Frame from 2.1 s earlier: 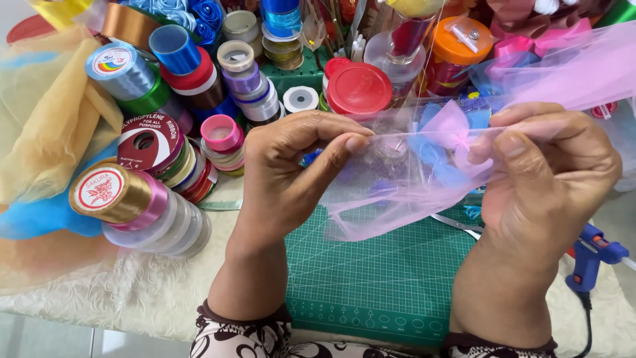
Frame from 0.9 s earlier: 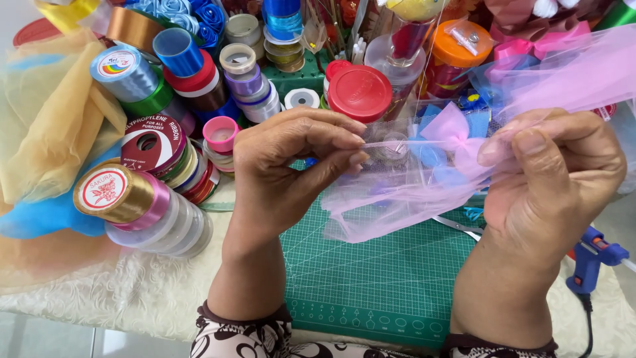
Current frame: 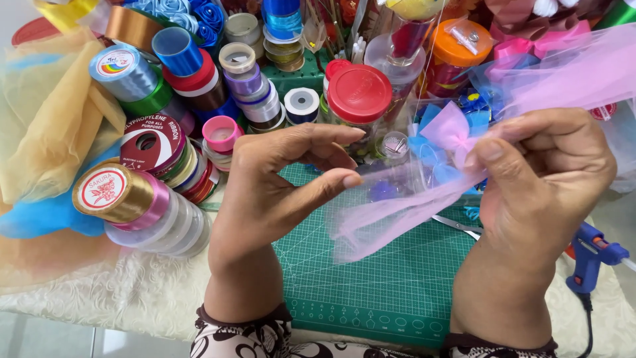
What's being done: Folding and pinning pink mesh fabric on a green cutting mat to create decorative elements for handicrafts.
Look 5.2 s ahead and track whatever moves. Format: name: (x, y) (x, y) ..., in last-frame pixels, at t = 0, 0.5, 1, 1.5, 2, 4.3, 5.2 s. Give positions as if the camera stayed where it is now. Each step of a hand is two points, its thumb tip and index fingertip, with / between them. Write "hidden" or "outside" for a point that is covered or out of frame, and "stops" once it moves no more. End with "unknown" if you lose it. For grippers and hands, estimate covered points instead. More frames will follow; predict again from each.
pink mesh fabric piece: (402, 204) (396, 215) (391, 210) (393, 214) (371, 189) (335, 242) (346, 241)
left hand: (361, 177)/(358, 136) (397, 195)/(390, 147) (378, 174)/(387, 147) (390, 185)/(386, 151) (353, 135)/(353, 133) (249, 220)/(251, 222) (258, 215)/(259, 218)
right hand: (482, 134)/(509, 133) (420, 150)/(452, 144) (418, 153)/(450, 148) (417, 153)/(449, 148) (388, 201)/(382, 146) unknown

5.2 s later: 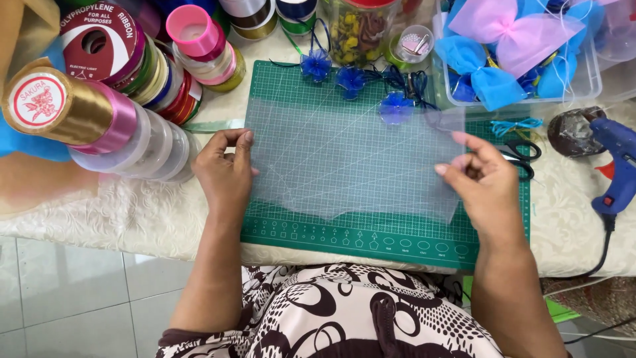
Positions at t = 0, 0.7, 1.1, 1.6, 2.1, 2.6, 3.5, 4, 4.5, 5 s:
pink mesh fabric piece: (350, 161) (362, 170) (371, 171) (367, 172) (359, 174) (361, 174) (362, 176) (361, 175) (361, 173) (360, 162)
left hand: (248, 133)/(250, 137) (273, 144)/(275, 147) (272, 143)/(272, 146) (270, 145)/(271, 149) (246, 147)/(242, 123) (255, 191)/(266, 165) (270, 192)/(275, 188) (273, 189)/(274, 188) (273, 182)/(273, 183) (271, 177)/(270, 176)
right hand: (440, 168)/(457, 135) (427, 179)/(429, 151) (386, 216)/(416, 166) (432, 213)/(448, 176) (449, 200)/(466, 177) (475, 207)/(447, 190) (478, 206)/(446, 189) (386, 235)/(392, 200) (410, 214)/(406, 214) (448, 203)/(446, 199)

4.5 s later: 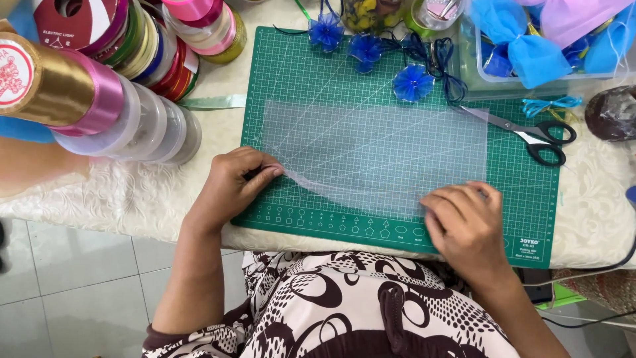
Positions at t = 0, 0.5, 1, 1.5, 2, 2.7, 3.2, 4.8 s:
pink mesh fabric piece: (376, 158) (374, 146) (375, 146) (376, 144) (377, 145) (377, 144) (377, 146) (374, 139)
left hand: (280, 167)/(279, 168) (277, 162)/(277, 160) (276, 157)/(270, 160) (276, 155)/(269, 160) (276, 155)/(266, 163) (290, 152)/(302, 144) (300, 166)/(341, 162) (339, 172)/(348, 167)
right hand: (427, 203)/(422, 203) (469, 192)/(467, 187) (468, 174)/(476, 179) (473, 175)/(480, 176) (473, 173)/(483, 173) (468, 174)/(497, 166) (466, 170)/(457, 173) unknown

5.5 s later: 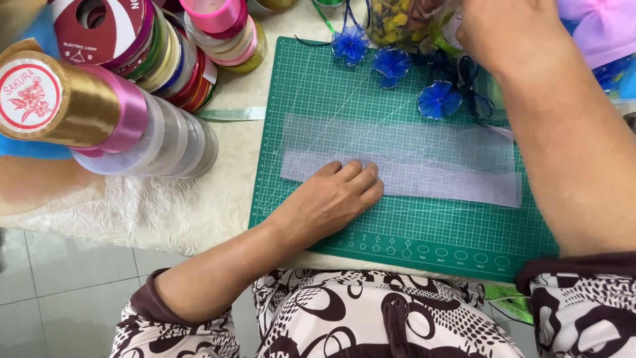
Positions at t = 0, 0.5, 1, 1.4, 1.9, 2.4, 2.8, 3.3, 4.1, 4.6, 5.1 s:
pink mesh fabric piece: (400, 159) (397, 158) (401, 159) (401, 158) (400, 158) (400, 158) (400, 158) (397, 159) (378, 169) (380, 174) (364, 145)
small silver metal clip: hidden hidden hidden (407, 195) (399, 198) (398, 193) (393, 190) (392, 193) (346, 176) (345, 177) (328, 126)
left hand: (361, 190)/(374, 183) (364, 188)/(375, 183) (366, 189)/(374, 184) (370, 188)/(377, 183) (371, 188)/(375, 181) (376, 188)/(375, 184) (375, 188)/(375, 185) (369, 183)/(373, 180) (398, 260)/(402, 229) (390, 254)/(400, 249) (346, 238)/(343, 228)

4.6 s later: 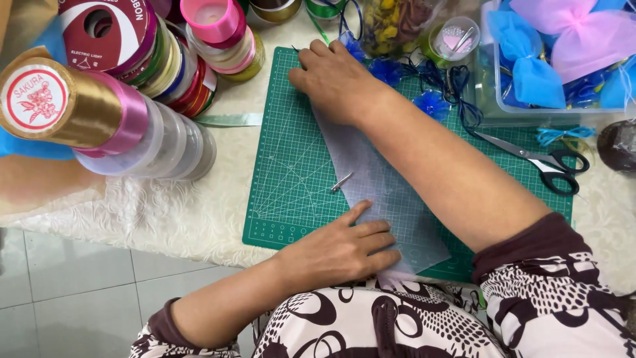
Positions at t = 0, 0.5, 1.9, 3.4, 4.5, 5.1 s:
pink mesh fabric piece: (376, 179) (360, 150) (399, 197) (399, 196) (395, 192) (390, 194)
small silver metal clip: (342, 182) (326, 132) (384, 157) stops
left hand: (384, 257)/(395, 253) (341, 240)/(339, 230) (360, 195)/(335, 143) (301, 205)/(310, 199) (311, 199)/(302, 198) (303, 199)/(296, 194)
right hand: (313, 81)/(305, 84) (425, 55)/(417, 53) (420, 218)/(459, 164) (442, 237)/(455, 225) (437, 215)/(435, 213) (457, 211)/(459, 213)

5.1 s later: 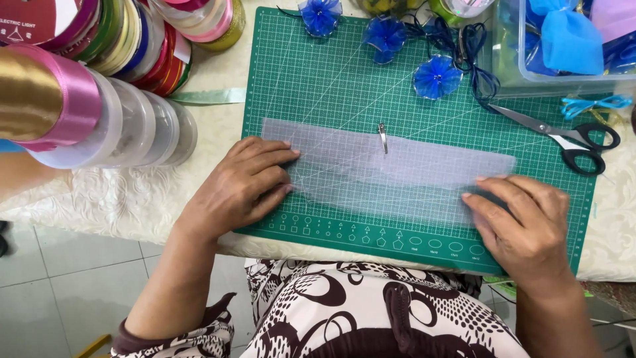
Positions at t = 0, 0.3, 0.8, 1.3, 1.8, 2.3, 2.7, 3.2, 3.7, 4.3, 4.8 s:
pink mesh fabric piece: (390, 179) (389, 180) (387, 176) (387, 161) stops
left hand: (293, 187)/(285, 181) (293, 187)/(285, 179) (285, 182)/(280, 174) (281, 161)/(276, 156) (284, 155)/(268, 160) (282, 152)/(270, 158) (281, 149)/(271, 157) (280, 157)/(267, 162) (279, 160)/(267, 165) (270, 154)/(270, 139) (299, 175)/(319, 165)
right hand: (465, 196)/(467, 198) (469, 195)/(467, 198) (473, 203)/(473, 192) (489, 183)/(488, 180) (482, 173)/(494, 185) (476, 173)/(494, 187) (479, 173)/(496, 186) (478, 175)/(493, 187) (477, 180)/(493, 188) (476, 180)/(508, 168) (461, 187)/(459, 188)

